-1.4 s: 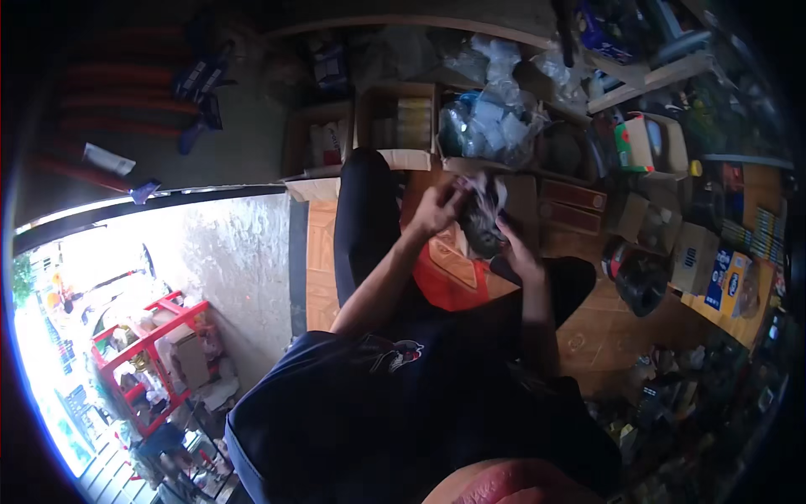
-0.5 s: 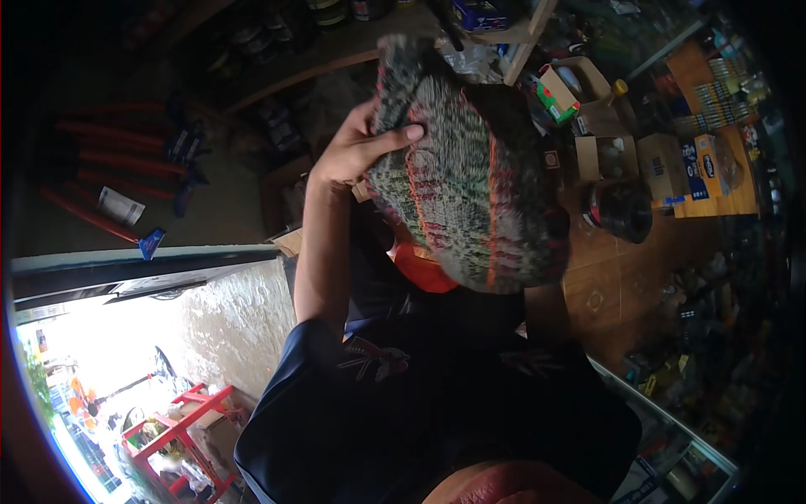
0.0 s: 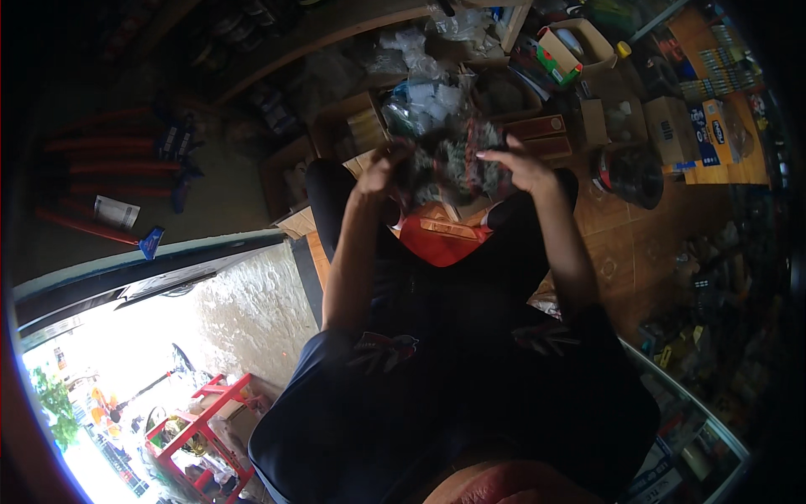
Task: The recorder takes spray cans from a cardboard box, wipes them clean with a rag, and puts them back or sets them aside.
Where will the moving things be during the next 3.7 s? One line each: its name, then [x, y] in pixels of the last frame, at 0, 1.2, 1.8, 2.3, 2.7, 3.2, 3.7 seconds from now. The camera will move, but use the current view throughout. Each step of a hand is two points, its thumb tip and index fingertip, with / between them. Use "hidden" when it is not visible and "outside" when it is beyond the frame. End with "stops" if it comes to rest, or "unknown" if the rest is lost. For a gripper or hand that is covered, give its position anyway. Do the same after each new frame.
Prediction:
multicolored knitted rag: [447, 164] [410, 186] [464, 208] [437, 224] [429, 203] [418, 177] [410, 179]
brown cardboard box with flaps: hidden [465, 182] [511, 170] [485, 168] [485, 171] [489, 170] [476, 168]
left hand: [406, 151]/[410, 143] [415, 182]/[414, 175] [493, 198]/[482, 188] [464, 201]/[462, 186] [449, 190]/[429, 155] [438, 160]/[428, 154] [409, 140]/[393, 149]
right hand: [480, 155]/[478, 136] [472, 196]/[473, 201] [538, 183]/[560, 170] [503, 203]/[520, 171] [506, 214]/[518, 173] [517, 224]/[528, 176] [511, 223]/[524, 177]

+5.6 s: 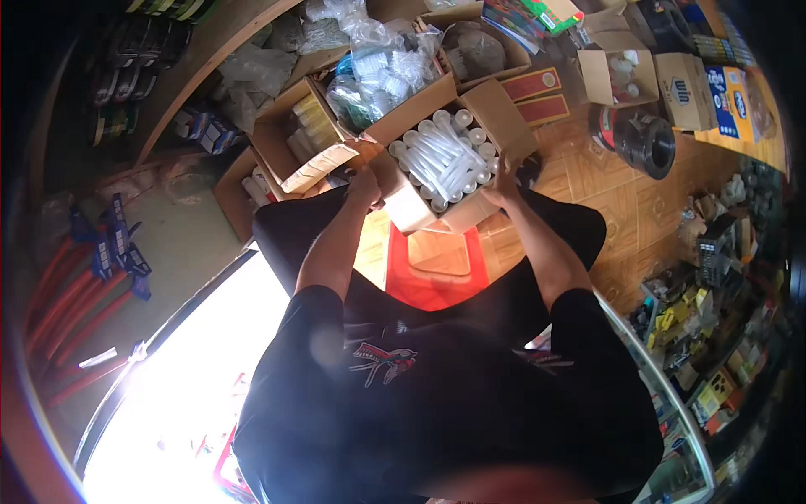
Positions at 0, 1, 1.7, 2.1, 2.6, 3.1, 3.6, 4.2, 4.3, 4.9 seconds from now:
multicolored knitted rag: hidden [398, 197] [395, 162] [375, 155] [415, 215] [371, 202] [389, 194] [360, 206] [377, 210] [398, 330]
clear bag of white nozzles: [441, 157] [433, 166] [382, 90] [360, 75] stops
white and red sealant tube: hidden hidden hidden hidden hidden hidden [470, 134] [465, 154] [464, 188] [522, 334]
left hand: [378, 188]/[366, 173] [406, 168]/[401, 165] [377, 125]/[381, 117] [365, 135]/[359, 140] [399, 229]/[397, 217] [357, 230]/[374, 215] [362, 221]/[382, 205] [350, 217]/[372, 194] [357, 228]/[384, 200] [384, 353]/[410, 343]
right hand: [481, 187]/[505, 150] [461, 159]/[476, 147] [484, 105]/[487, 85] [446, 185]/[455, 163] [425, 206]/[425, 187] [438, 126]/[451, 112] [446, 118]/[459, 107] [472, 171]/[481, 139] [489, 197]/[498, 162] [641, 254]/[584, 194]

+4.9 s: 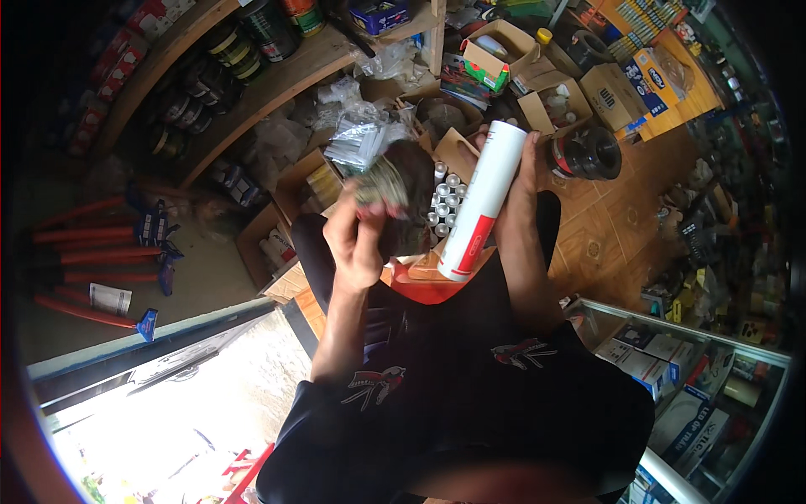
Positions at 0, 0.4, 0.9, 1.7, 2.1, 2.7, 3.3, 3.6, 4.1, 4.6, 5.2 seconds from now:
multicolored knitted rag: [395, 186] [464, 218] [482, 211] [426, 173] [409, 258] [406, 245] [411, 236] [403, 243] [399, 221] [471, 144] [459, 170]
white and red sealant tube: [482, 202] [499, 168] [469, 177] [417, 248] [463, 194] [431, 158] [422, 167] stops
white and red sealant tube: hidden hidden hidden hidden hidden hidden hidden [442, 181] [444, 174] [462, 216] [452, 206]
left hand: [388, 209]/[405, 207] [459, 250]/[473, 237] [475, 248]/[496, 223] [427, 194]/[436, 166] [399, 257]/[414, 243] [397, 246]/[405, 234] [398, 245]/[406, 237] [395, 249]/[403, 241] [387, 229]/[388, 212] [447, 181]/[462, 155] [460, 210]/[469, 174]
right hand: [539, 136]/[493, 126] [548, 122]/[492, 111] [486, 127]/[448, 131] [434, 180]/[421, 169] [490, 150]/[488, 157] [430, 156]/[445, 145] [439, 189]/[434, 175] [447, 188]/[443, 169] [447, 182]/[443, 166] [497, 157]/[471, 139] [469, 139]/[443, 133]

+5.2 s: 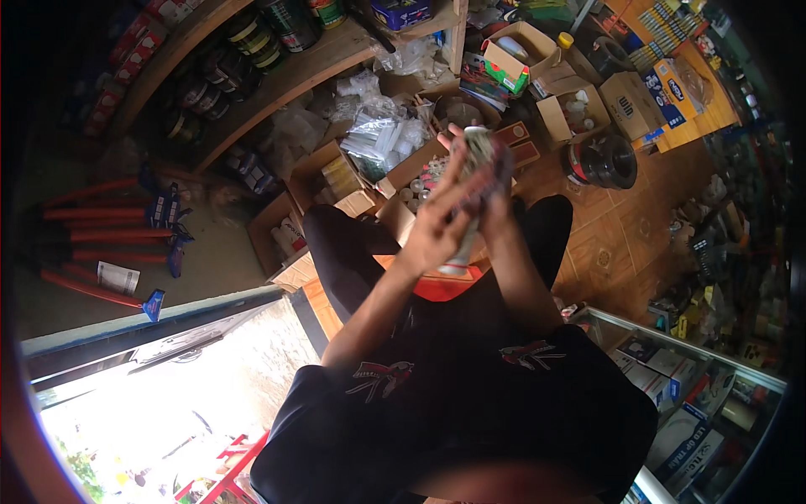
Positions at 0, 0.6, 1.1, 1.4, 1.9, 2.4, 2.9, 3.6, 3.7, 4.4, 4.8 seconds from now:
multicolored knitted rag: [476, 170] [420, 176] [442, 195] [440, 126] [459, 214] [416, 234] [421, 231] [423, 237] [427, 234] [423, 235] [422, 242]
white and red sealant tube: [467, 205] [443, 221] [453, 167] [447, 180] [519, 169] [475, 154] [455, 148] [451, 160] stops
left hand: [474, 210]/[485, 174] [434, 187]/[405, 159] [461, 222]/[476, 201] [444, 150]/[453, 125] [442, 191]/[464, 187] [408, 222]/[409, 214] [413, 229]/[411, 222] [419, 232]/[419, 228] [422, 232]/[422, 228] [418, 232]/[419, 227] [420, 241]/[417, 235]
right hand: [487, 140]/[462, 132] [461, 147]/[441, 145] [465, 170]/[438, 166] [464, 174]/[446, 159] [475, 176]/[509, 151] [467, 168]/[476, 155] [454, 159]/[458, 148] [471, 200]/[479, 190] [473, 196]/[483, 187] [462, 185]/[468, 194] [457, 187]/[472, 191]

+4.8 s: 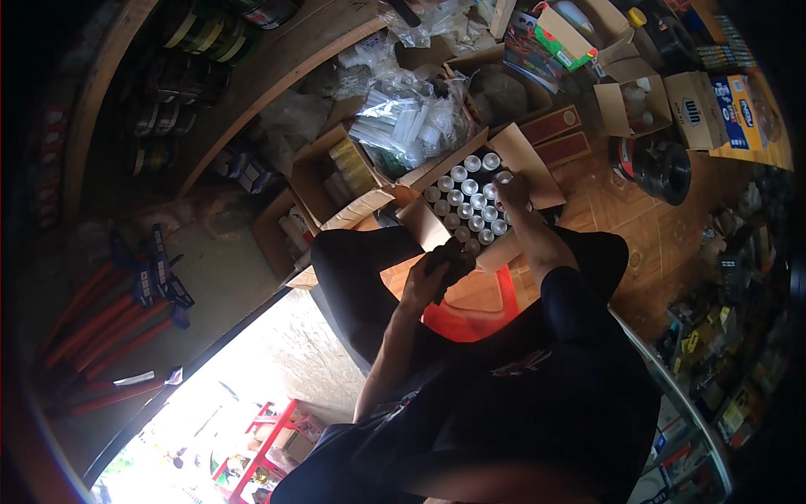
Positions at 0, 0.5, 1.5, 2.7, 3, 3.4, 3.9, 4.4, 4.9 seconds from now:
multicolored knitted rag: [451, 265] [445, 253] [504, 327] [475, 342] [551, 331] [502, 340] [487, 314] [532, 261] [369, 399]
white and red sealant tube: [504, 180] [508, 182] [486, 392] [485, 404] [485, 408] [486, 392] [461, 407] [454, 402] [443, 411]
left hand: [448, 266]/[444, 252] [428, 250]/[433, 237] [511, 346]/[492, 308] [491, 322]/[470, 296] [513, 361]/[491, 333] [515, 337]/[479, 304] [508, 341]/[490, 292] [438, 347]/[393, 274] [310, 376]/[327, 347]
right hand: [493, 179]/[509, 183] [500, 185]/[511, 176] [536, 329]/[502, 297] [488, 376]/[492, 344] [535, 362]/[527, 334] [542, 376]/[530, 336] [519, 336]/[506, 310] [587, 267]/[560, 225] [415, 394]/[383, 416]

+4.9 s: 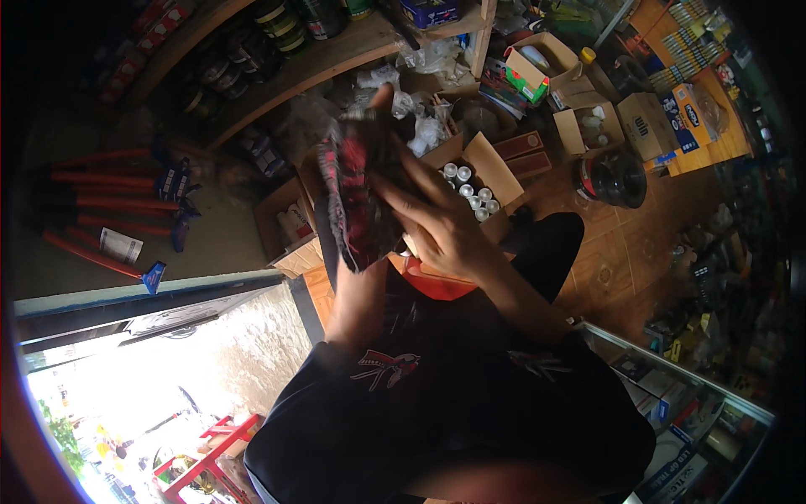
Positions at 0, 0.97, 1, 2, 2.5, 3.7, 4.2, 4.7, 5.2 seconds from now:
multicolored knitted rag: [363, 189] [430, 197] [432, 192] [479, 194] [443, 214] [542, 201] [536, 203] [531, 201] [537, 189]
white and red sealant tube: [419, 197] [397, 166] [398, 165] [487, 171] [417, 178] [471, 173] stops
left hand: [335, 139]/[357, 113] [427, 171]/[419, 140] [430, 170]/[420, 135] [479, 239]/[457, 177] [404, 129]/[415, 130] [485, 179]/[474, 165] [474, 200]/[476, 182] [459, 203]/[465, 189] [462, 187]/[451, 160]
right hand: [397, 216]/[374, 184] [410, 236]/[410, 184] [411, 223]/[421, 170] [461, 193]/[476, 169] [435, 234]/[438, 200] [572, 199]/[559, 185] [565, 200]/[550, 188] [562, 198]/[546, 187] [573, 187]/[553, 169]

